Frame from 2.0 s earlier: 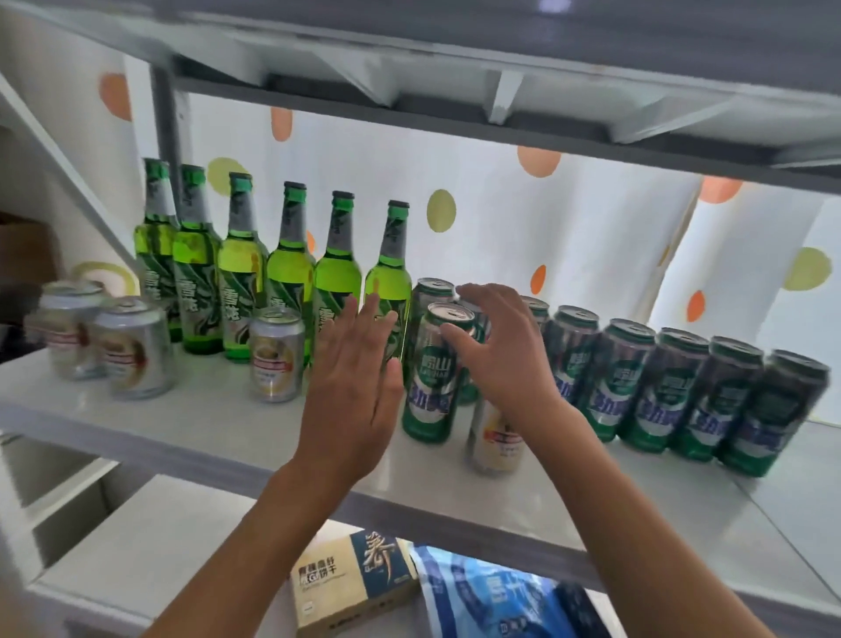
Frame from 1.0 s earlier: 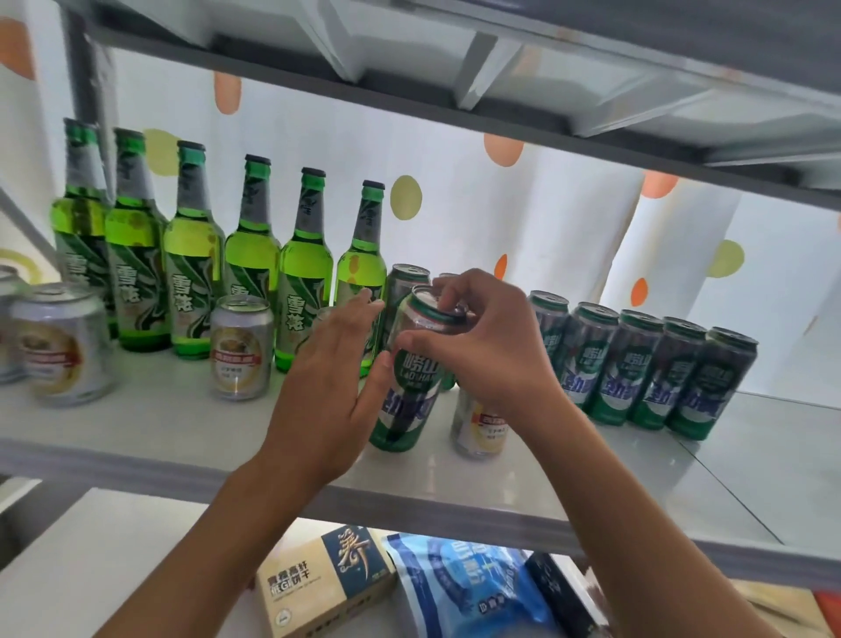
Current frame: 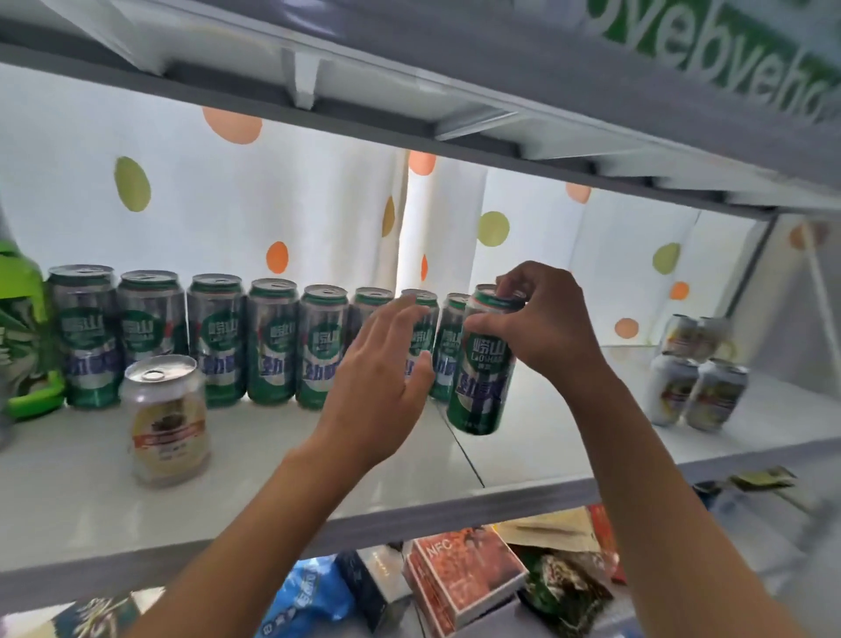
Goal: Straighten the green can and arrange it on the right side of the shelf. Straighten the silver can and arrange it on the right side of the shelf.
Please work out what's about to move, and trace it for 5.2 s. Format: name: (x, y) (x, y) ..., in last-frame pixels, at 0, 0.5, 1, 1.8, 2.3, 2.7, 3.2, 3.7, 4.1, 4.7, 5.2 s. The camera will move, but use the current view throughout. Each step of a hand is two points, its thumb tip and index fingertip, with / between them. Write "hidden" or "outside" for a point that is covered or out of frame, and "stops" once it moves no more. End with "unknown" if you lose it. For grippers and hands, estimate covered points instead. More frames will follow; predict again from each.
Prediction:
tall green beer can: (482, 362) (505, 343) (487, 353) (467, 359) stops
short silver beer can: (679, 337) (679, 337) (679, 337) (679, 337) (679, 337) (679, 337) (679, 337) (682, 340) (681, 342) (679, 325) (648, 286)
short silver beer can: (711, 339) (711, 339) (711, 339) (711, 339) (711, 339) (711, 339) (711, 339) (706, 338) (707, 340) (712, 335) (691, 293)
left hand: (427, 353)/(426, 309) (461, 336)/(472, 308) (473, 325)/(479, 313) (506, 349)/(520, 303) (640, 345)/(678, 284) (722, 308)/(747, 266) (726, 314)/(715, 309) (698, 320)/(681, 318) (701, 332)/(687, 320) (697, 313)/(678, 310) (667, 268)/(646, 265)
right hand: (462, 322)/(496, 297) (493, 314)/(518, 295) (488, 324)/(507, 308) (552, 352)/(556, 322) (754, 350)/(758, 333) (813, 333)/(817, 319) (761, 319)/(762, 310) (698, 330)/(710, 323) (702, 332)/(714, 324) (708, 328)/(722, 322) (686, 283)/(698, 272)

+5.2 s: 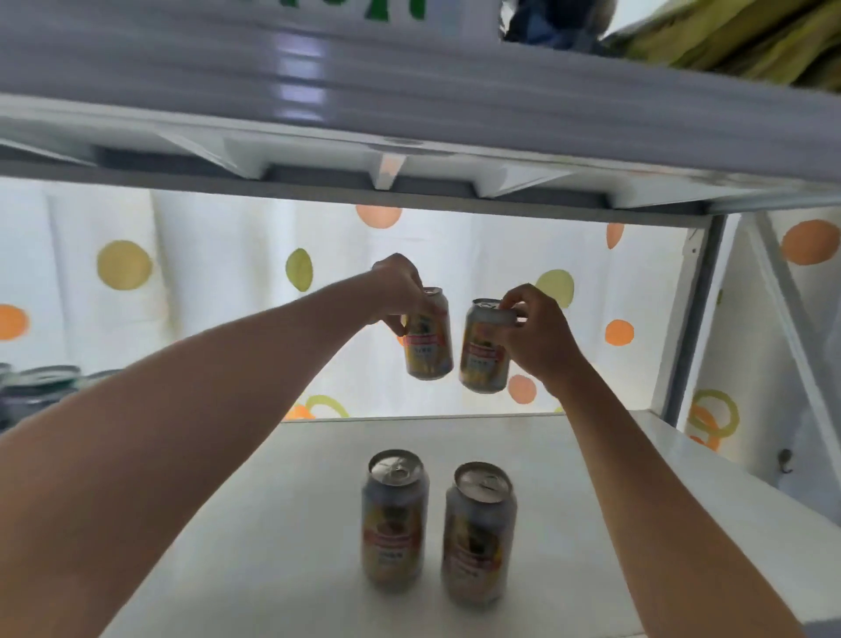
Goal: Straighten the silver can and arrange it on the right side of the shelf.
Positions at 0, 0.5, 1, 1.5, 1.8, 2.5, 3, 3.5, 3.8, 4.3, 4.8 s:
short silver beer can: (427, 337) (228, 383) (178, 458) (162, 477) (165, 479) (163, 483) (167, 467) stops
short silver beer can: (486, 346) (280, 364) (217, 430) (211, 446) (190, 457) (168, 487) (142, 508) (99, 544) stops
short silver beer can: (394, 520) (394, 520) (394, 520) (394, 520) (394, 520) (394, 520) (394, 520) (394, 520) (394, 520) (396, 527) (337, 459)
short silver beer can: (478, 533) (478, 533) (478, 533) (478, 533) (478, 533) (478, 533) (478, 533) (478, 533) (478, 533) (463, 530) (396, 478)
left hand: (446, 309)/(419, 307) (265, 362)/(233, 345) (214, 448)/(177, 418) (207, 454)/(164, 422) (203, 457)/(170, 420) (203, 443)/(163, 434) (219, 457)/(249, 401) (379, 517)/(402, 477) (416, 535)/(407, 463) (402, 547)/(384, 498) (338, 458)/(331, 423)
right hand: (485, 330)/(500, 312) (287, 336)/(313, 314) (247, 399)/(269, 376) (245, 422)/(261, 397) (232, 442)/(254, 413) (229, 466)/(243, 438) (255, 458)/(252, 407) (449, 515)/(455, 485) (450, 540)/(483, 495) (441, 535)/(475, 496) (377, 492)/(404, 452)

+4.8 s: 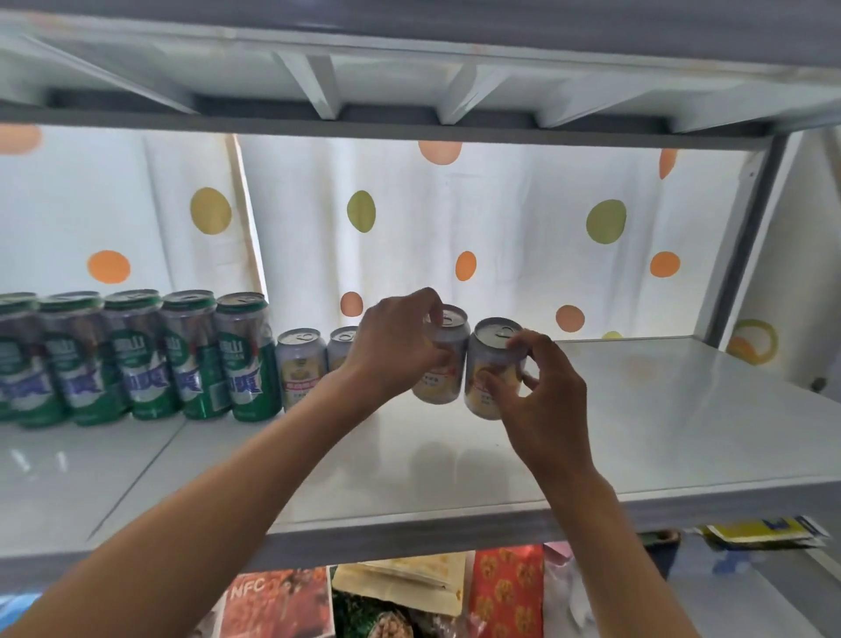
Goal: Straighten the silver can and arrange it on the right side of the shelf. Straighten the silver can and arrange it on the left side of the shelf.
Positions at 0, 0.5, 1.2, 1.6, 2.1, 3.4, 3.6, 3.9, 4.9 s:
short silver beer can: (442, 355) (401, 347) (401, 375) (407, 373) (402, 379) stops
short silver beer can: (493, 368) (466, 352) (449, 349) (447, 364) (448, 376) stops
left hand: (447, 351)/(440, 323) (411, 336)/(394, 315) (412, 357)/(398, 341) (411, 378)/(391, 345) (407, 357)/(392, 313) unknown
right hand: (481, 378)/(505, 343) (457, 357)/(476, 332) (443, 349)/(459, 318) (442, 364)/(457, 333) (437, 368)/(459, 322) outside outside outside outside

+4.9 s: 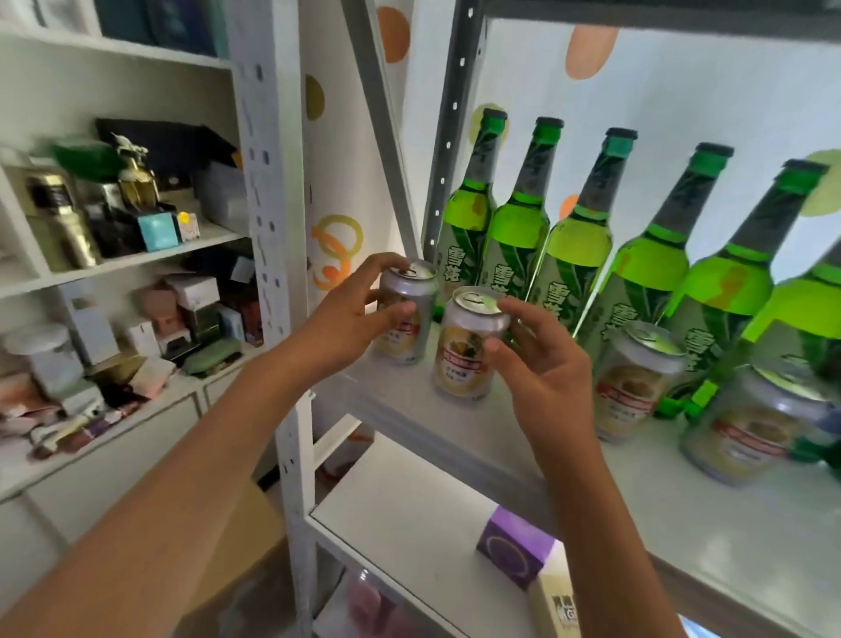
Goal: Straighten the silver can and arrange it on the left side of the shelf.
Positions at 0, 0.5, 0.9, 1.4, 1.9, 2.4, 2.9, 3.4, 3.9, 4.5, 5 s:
short silver beer can: (403, 313) (403, 317) (424, 346) (627, 481) hidden hidden hidden hidden hidden hidden hidden
short silver beer can: (469, 343) (468, 350) (503, 388) outside hidden hidden hidden hidden hidden hidden hidden
left hand: (413, 304)/(410, 268) (418, 314)/(396, 289) (433, 348)/(403, 322) (671, 558)/(624, 484) unknown
right hand: (486, 347)/(496, 307) (452, 342)/(493, 326) (493, 379)/(541, 383) outside unknown

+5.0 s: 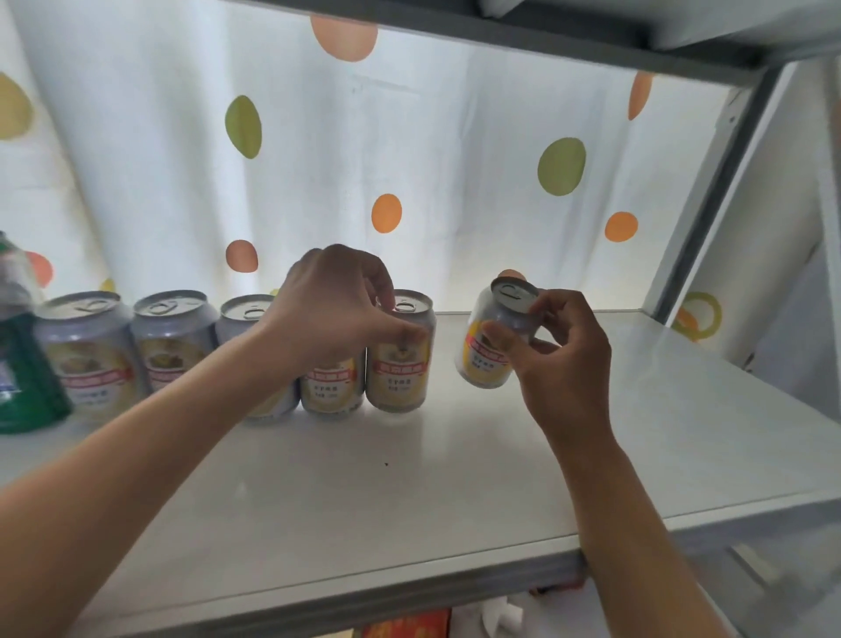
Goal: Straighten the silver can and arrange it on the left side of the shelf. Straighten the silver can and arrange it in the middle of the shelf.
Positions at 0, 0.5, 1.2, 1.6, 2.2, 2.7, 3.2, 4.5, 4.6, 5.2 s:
short silver beer can: (497, 333) (477, 339) (458, 356) stops
left hand: (423, 330)/(396, 303) (414, 339)/(384, 309) (420, 340)/(372, 320) (409, 312)/(383, 306) (379, 401)/(380, 334) outside unknown
right hand: (490, 327)/(527, 313) (471, 329)/(499, 308) (451, 341)/(466, 319) (445, 365)/(453, 309) (430, 380)/(425, 300) outside unknown

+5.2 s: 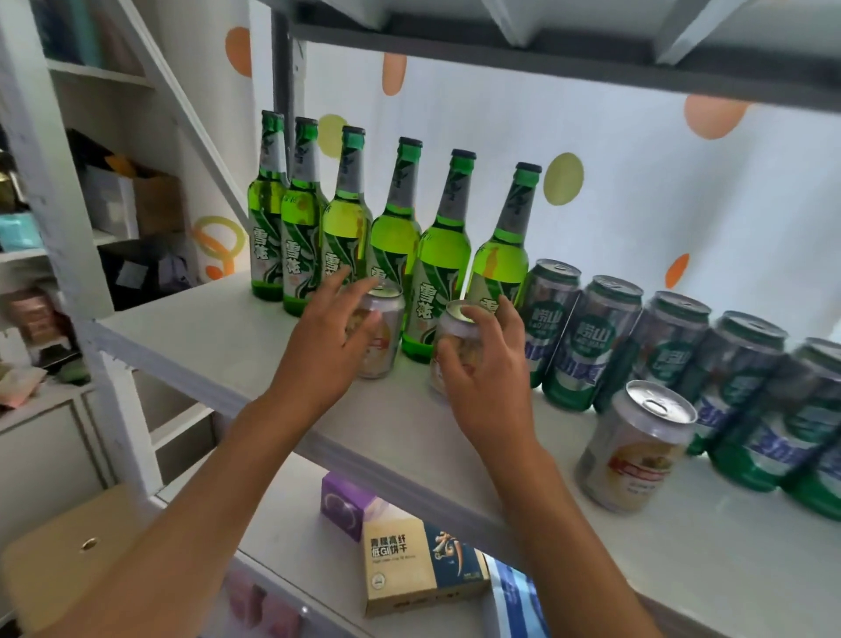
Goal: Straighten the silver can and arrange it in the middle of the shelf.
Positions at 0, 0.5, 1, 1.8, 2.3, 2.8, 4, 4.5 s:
short silver beer can: (376, 332) (374, 333) (373, 334) (390, 352) (625, 434) hidden hidden outside
short silver beer can: (456, 349) (459, 352) (460, 354) (467, 372) (743, 464) hidden hidden hidden
left hand: (376, 309)/(378, 276) (377, 315)/(375, 289) (386, 319)/(358, 301) (404, 348)/(373, 317) (726, 450)/(647, 365) unknown
right hand: (441, 341)/(456, 308) (449, 334)/(474, 323) (451, 340)/(481, 335) (450, 361)/(487, 356) (790, 475)/outside unknown

